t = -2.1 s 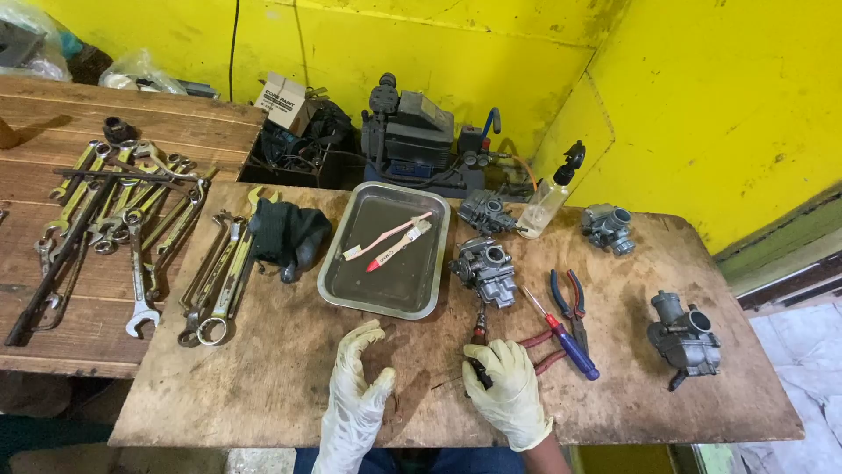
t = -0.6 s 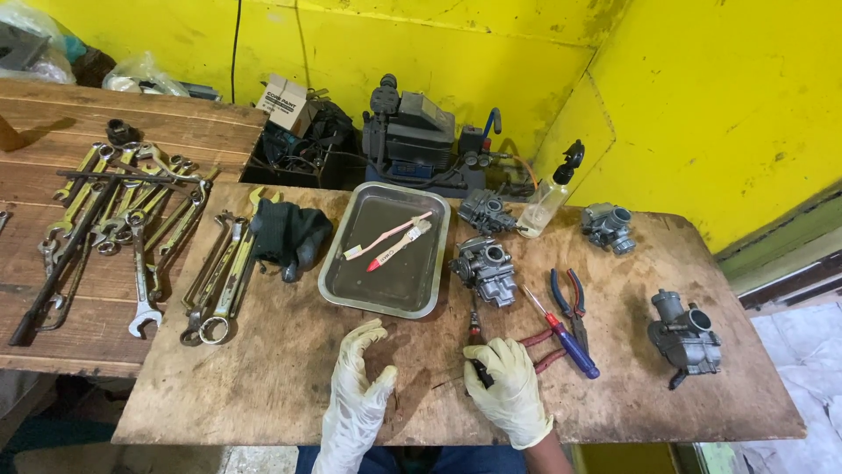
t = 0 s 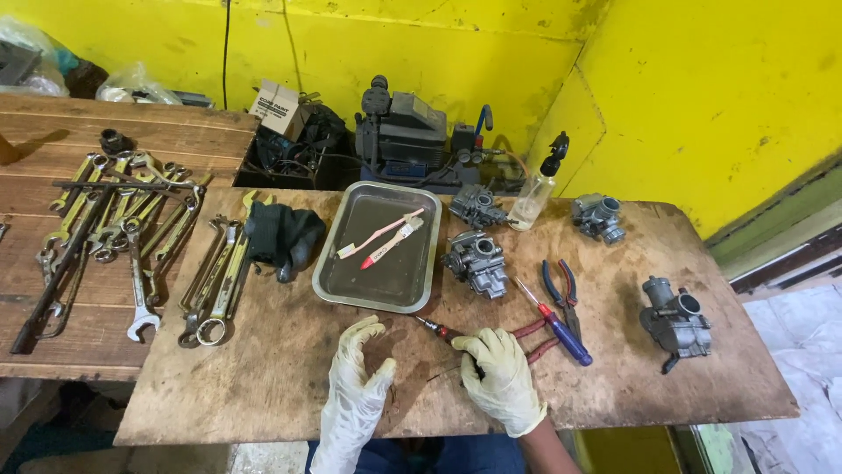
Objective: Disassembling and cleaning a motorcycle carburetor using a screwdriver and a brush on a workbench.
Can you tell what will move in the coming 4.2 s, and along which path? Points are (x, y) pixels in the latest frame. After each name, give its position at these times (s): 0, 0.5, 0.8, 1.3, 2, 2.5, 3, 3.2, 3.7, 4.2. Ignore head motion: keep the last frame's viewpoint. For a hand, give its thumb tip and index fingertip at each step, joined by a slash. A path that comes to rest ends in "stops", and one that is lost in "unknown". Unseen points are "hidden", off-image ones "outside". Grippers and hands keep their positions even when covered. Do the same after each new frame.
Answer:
screwdriver with dark brown handle: (451, 337) (471, 339) (484, 338) (475, 335) (485, 320) (471, 331) (459, 333) stops
right hand: (473, 353)/(457, 343) (477, 350)/(482, 343) (495, 345)/(495, 341) (488, 347)/(487, 344) (502, 331)/(501, 318) (491, 339)/(491, 323) (472, 340)/(470, 332) stops

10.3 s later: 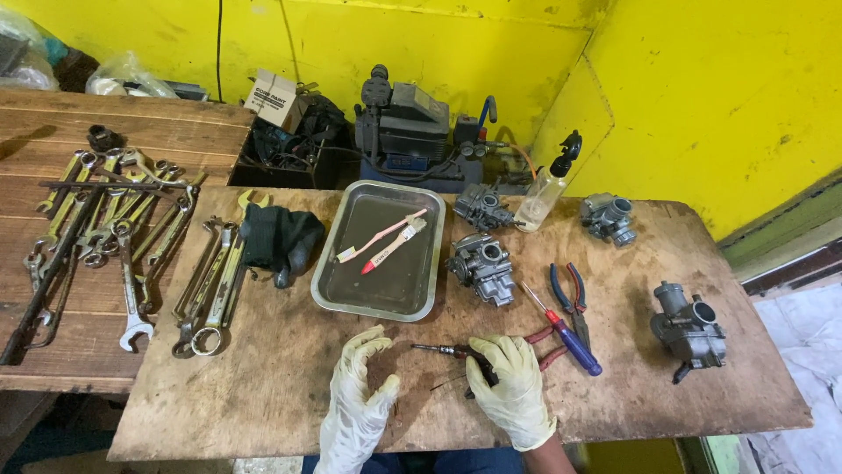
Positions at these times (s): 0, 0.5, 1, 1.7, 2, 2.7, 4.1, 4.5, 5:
silver carburetor with black fittings: (482, 269) (482, 269) (482, 269) (482, 269) (482, 269) (482, 269) (469, 245) (474, 248) (476, 253)
right hand: (472, 357)/(471, 341) (472, 357)/(471, 341) (472, 357)/(471, 341) (472, 357)/(473, 336) (471, 359)/(474, 337) (475, 309)/(517, 252) (469, 266)/(488, 218) (465, 271)/(501, 219) (582, 257)/(626, 226)

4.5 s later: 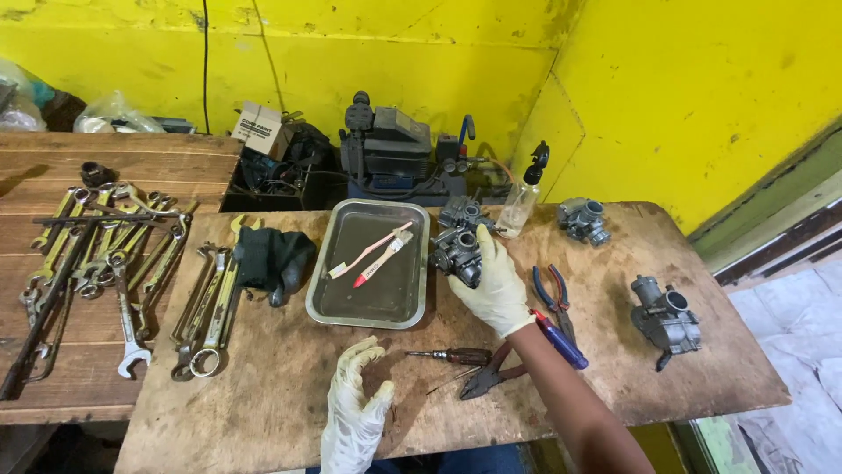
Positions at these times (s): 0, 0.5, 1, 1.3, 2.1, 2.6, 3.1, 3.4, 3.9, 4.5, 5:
grey carburetor with silver bowl: (581, 221) (581, 221) (580, 218) (582, 218) (601, 240) (467, 304) (391, 353) (376, 364) (364, 367) (347, 360) (344, 361)
left hand: (390, 378)/(381, 351) (392, 379)/(382, 351) (391, 380)/(380, 353) (390, 380)/(379, 353) (390, 379)/(377, 352) (387, 385)/(370, 350) (368, 393)/(342, 343) (394, 386)/(360, 345) (382, 380)/(344, 342) (349, 364)/(323, 344) (342, 364)/(322, 339)
right hand: (451, 277)/(482, 226) (559, 256)/(596, 224) (571, 211)/(602, 204) (579, 215)/(598, 209) (606, 243)/(620, 228) (480, 319)/(485, 289) (399, 371)/(409, 339) (389, 386)/(394, 356) (381, 389)/(381, 359) (389, 396)/(385, 359) (387, 397)/(381, 361)

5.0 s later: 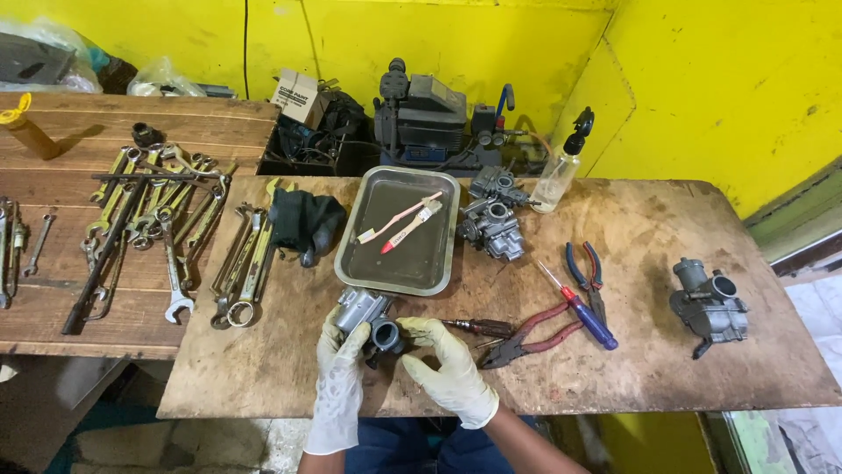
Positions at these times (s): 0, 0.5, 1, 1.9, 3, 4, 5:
screwdriver with dark brown handle: (475, 325) (475, 325) (475, 325) (476, 323) (489, 315) (464, 300) (448, 295)
grey carburetor with silver bowl: (368, 321) (369, 323) (388, 330) (402, 341) (405, 329) stops
left hand: (366, 324)/(348, 300) (367, 329)/(349, 303) (393, 345)/(370, 305) (411, 360)/(403, 314) (415, 350)/(403, 305) (411, 346)/(397, 299) (412, 346)/(398, 298)
right hand: (408, 357)/(403, 323) (409, 359)/(409, 323) (408, 370)/(415, 328) (492, 332)/(485, 311) (502, 313)/(515, 285) (477, 297)/(487, 264) (430, 305)/(440, 276)

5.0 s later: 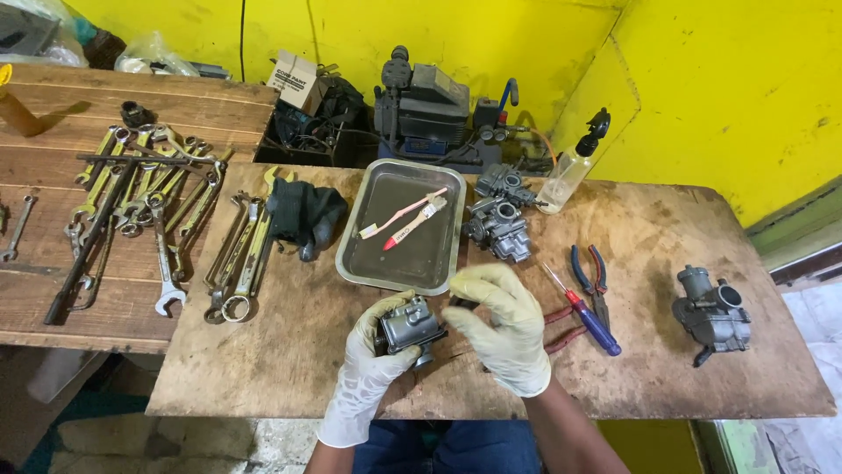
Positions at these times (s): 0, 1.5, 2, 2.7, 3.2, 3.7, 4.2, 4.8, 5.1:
screwdriver with dark brown handle: (462, 302) (469, 302) (481, 323) (488, 309) (495, 299) (495, 299) (480, 312) stops
left hand: (418, 350)/(404, 298) (422, 345)/(402, 300) (412, 339)/(391, 296) stops
right hand: (443, 311)/(456, 282) (483, 307)/(482, 285) (480, 316)/(482, 311) (477, 336)/(487, 295) (472, 339)/(481, 302) (471, 343)/(481, 300) (489, 332)/(482, 306) stops

